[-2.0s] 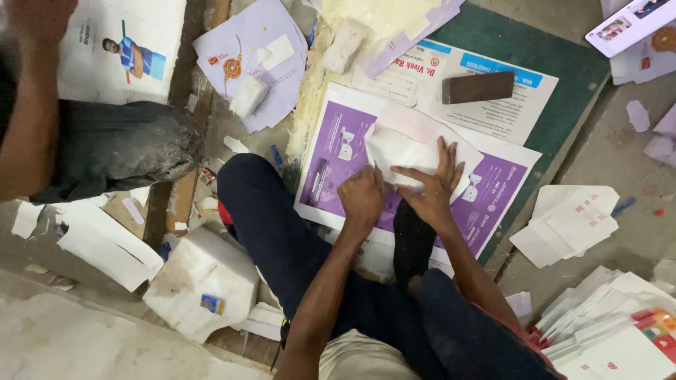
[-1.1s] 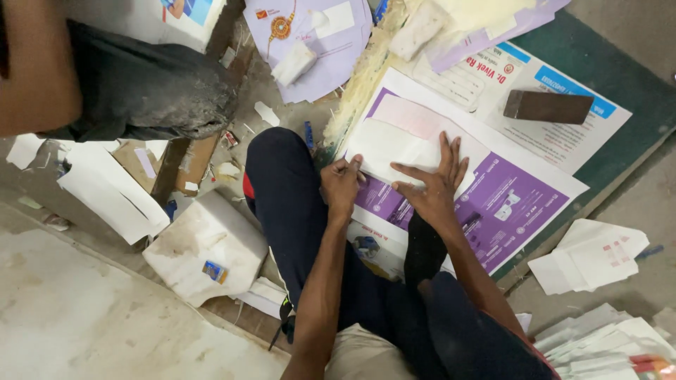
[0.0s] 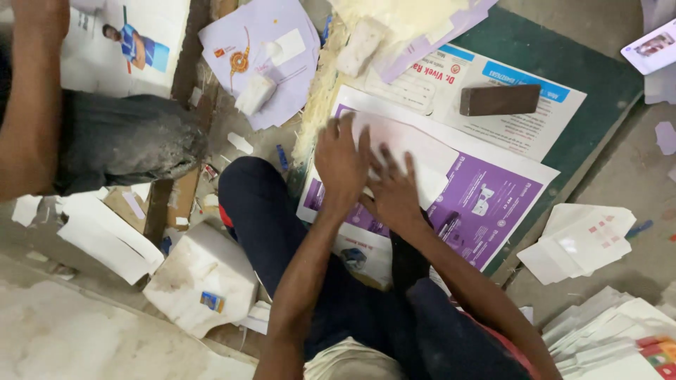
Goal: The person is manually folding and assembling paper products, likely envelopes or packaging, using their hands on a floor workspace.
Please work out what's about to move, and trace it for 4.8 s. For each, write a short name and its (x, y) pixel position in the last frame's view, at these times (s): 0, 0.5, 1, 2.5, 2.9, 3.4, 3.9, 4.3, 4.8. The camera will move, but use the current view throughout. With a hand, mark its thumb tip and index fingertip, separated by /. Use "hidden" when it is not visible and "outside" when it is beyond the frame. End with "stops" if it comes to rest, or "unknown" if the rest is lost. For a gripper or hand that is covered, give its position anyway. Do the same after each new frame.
glue-soaked white applicator pad: (360, 46) (391, 38) (340, 91) (350, 155) (317, 162) (372, 164) (343, 176) (324, 146) (324, 174)
left hand: (366, 129)/(352, 115) (387, 62)/(403, 36) (343, 113)/(344, 83) (347, 189)/(352, 162) (319, 181)/(324, 153) (373, 192)/(380, 162) (340, 197)/(347, 171) (319, 161)/(325, 135) (327, 197)/(333, 164)
right hand: (357, 197)/(359, 165) (332, 192)/(329, 164) (382, 145)/(373, 133) (382, 146)/(368, 130) (382, 135)/(369, 119) (377, 146)/(362, 131) (386, 142)/(371, 126) (384, 146)/(370, 132) (382, 140)/(367, 125)

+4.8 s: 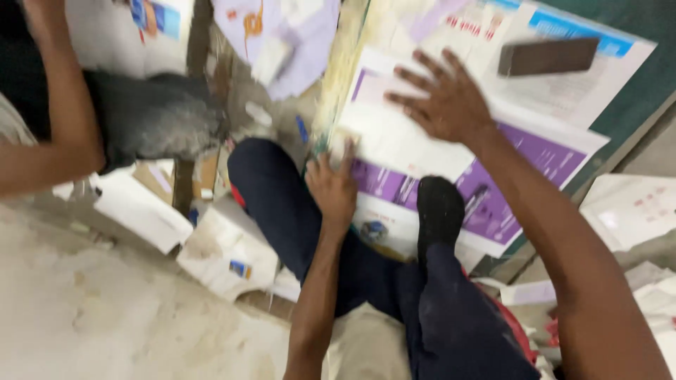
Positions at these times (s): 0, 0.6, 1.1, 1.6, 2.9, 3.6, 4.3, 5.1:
glue-soaked white applicator pad: (342, 145) (369, 122) outside outside (362, 1) (348, 38) outside outside
left hand: (345, 168)/(351, 134) (361, 144)/(370, 115) (552, 61)/(575, 10) outside (363, 39)/outside (319, 86)/(315, 40) (384, 157)/(394, 121) (300, 141)/(352, 109)
right hand: (404, 106)/(388, 89) (412, 104)/(397, 85) (419, 108)/(406, 86) (413, 105)/(392, 84) (411, 110)/(398, 89) (367, 40)/(365, 28) (411, 105)/(396, 89) (414, 98)/(399, 84)

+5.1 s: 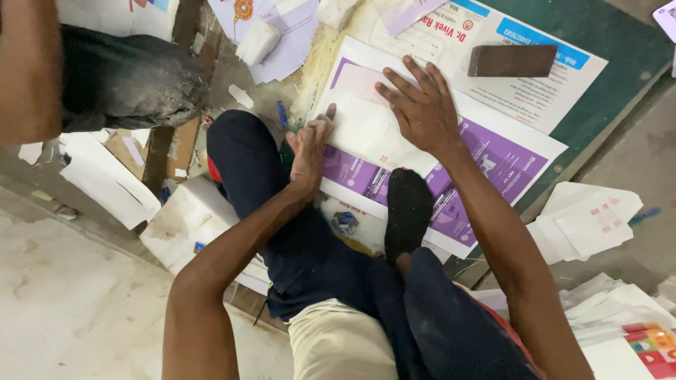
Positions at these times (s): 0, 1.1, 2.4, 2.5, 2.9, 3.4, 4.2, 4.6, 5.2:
unfolded white and pale pink envelope blanks: hidden hidden (490, 181) (502, 191) (520, 177) (573, 169) stops
left hand: (282, 135)/(334, 109) (306, 165)/(319, 127) (444, 181)/(445, 155) (453, 186)/(481, 163) (506, 169)/(483, 110) (513, 182)/(500, 140) (384, 201)/(374, 172) (337, 185)/(321, 165) (385, 198)/(366, 179)
right hand: (391, 102)/(378, 87) (404, 126)/(423, 81) (510, 204)/(513, 187) (503, 205)/(506, 207) (552, 209)/(564, 205) (639, 180)/outside outside outside (636, 58)/outside

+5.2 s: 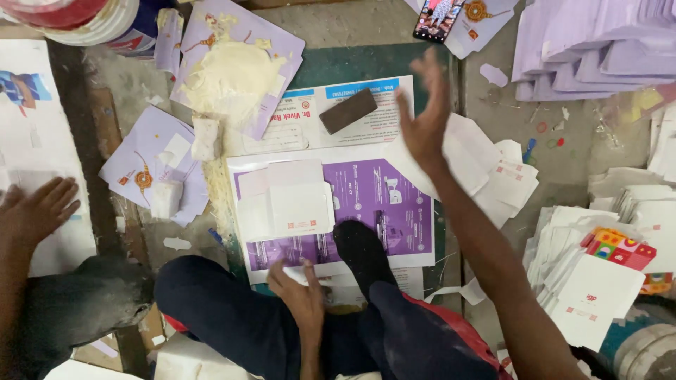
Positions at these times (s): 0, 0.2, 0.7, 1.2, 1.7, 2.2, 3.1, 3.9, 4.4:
stack of white envelope blanks with red and yellow print: (285, 201) (285, 201) (288, 186) (295, 186) (297, 188) (299, 190) (339, 186) (336, 199) (323, 216)
left hand: (315, 263)/(294, 256) (294, 255)/(247, 265) (279, 258)/(261, 242) (286, 237)/(281, 240) (288, 235)/(284, 235) (284, 244)/(276, 236) (312, 237)/(308, 237) (257, 248)/(240, 251) outside
right hand: (396, 90)/(432, 53) (305, 218)/(290, 202) (307, 222)/(279, 209) (308, 225)/(270, 204) (312, 228)/(277, 182) (313, 212)/(290, 158) (353, 187)/(338, 171) (357, 190)/(345, 178) (347, 210)/(322, 195)

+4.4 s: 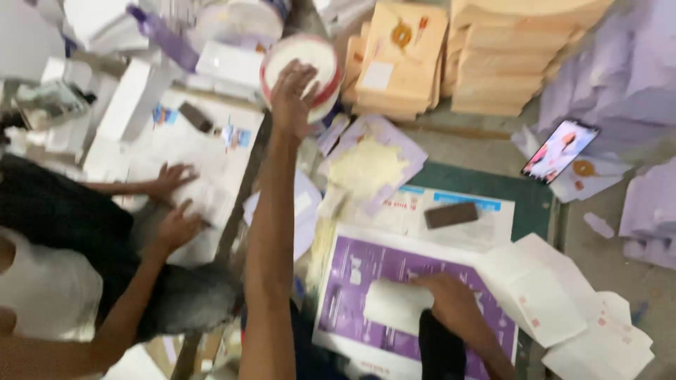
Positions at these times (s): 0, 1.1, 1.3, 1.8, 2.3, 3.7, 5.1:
stack of white envelope blanks with red and yellow print: (399, 305) (409, 312) (399, 303) (442, 313) (435, 315) (424, 304) (425, 304)
left hand: (294, 75)/(297, 60) (306, 122)/(301, 113) (299, 131)/(304, 119) (414, 312)/(426, 318) (391, 293)/(396, 294) (378, 313)/(376, 304) (383, 317)/(382, 306)
right hand: (434, 303)/(414, 280) (446, 310)/(425, 290) (443, 310)/(426, 292) (465, 294)/(458, 291) (447, 311)/(453, 302) (450, 301)/(454, 291) (453, 308)/(456, 297)

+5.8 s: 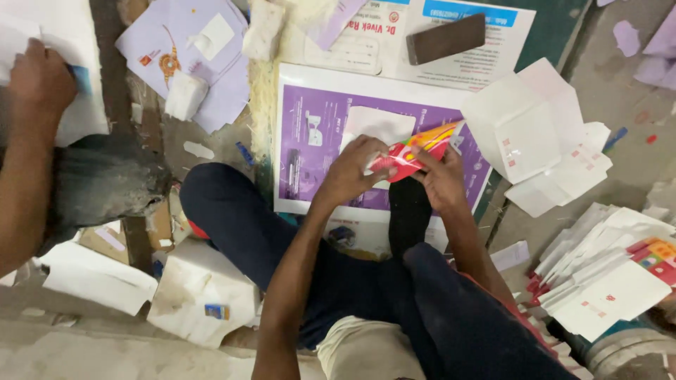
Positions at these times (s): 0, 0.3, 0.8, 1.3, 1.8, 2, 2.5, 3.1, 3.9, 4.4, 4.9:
left hand: (393, 173)/(387, 154) (360, 155)/(352, 140) (361, 164)/(361, 150) (351, 163)/(350, 155) (348, 165)/(346, 157) (362, 161)/(356, 147) (357, 157)/(361, 141) (367, 165)/(358, 148) (370, 164)/(363, 147) (369, 161)/(366, 152) (377, 167)/(371, 143)
right hand: (421, 152)/(421, 144) (420, 154)/(429, 137) (424, 155)/(429, 137) (427, 141)/(433, 121) (426, 145)/(431, 125) (427, 149)/(430, 129) (425, 152)/(428, 136) (428, 150)/(430, 131) stops

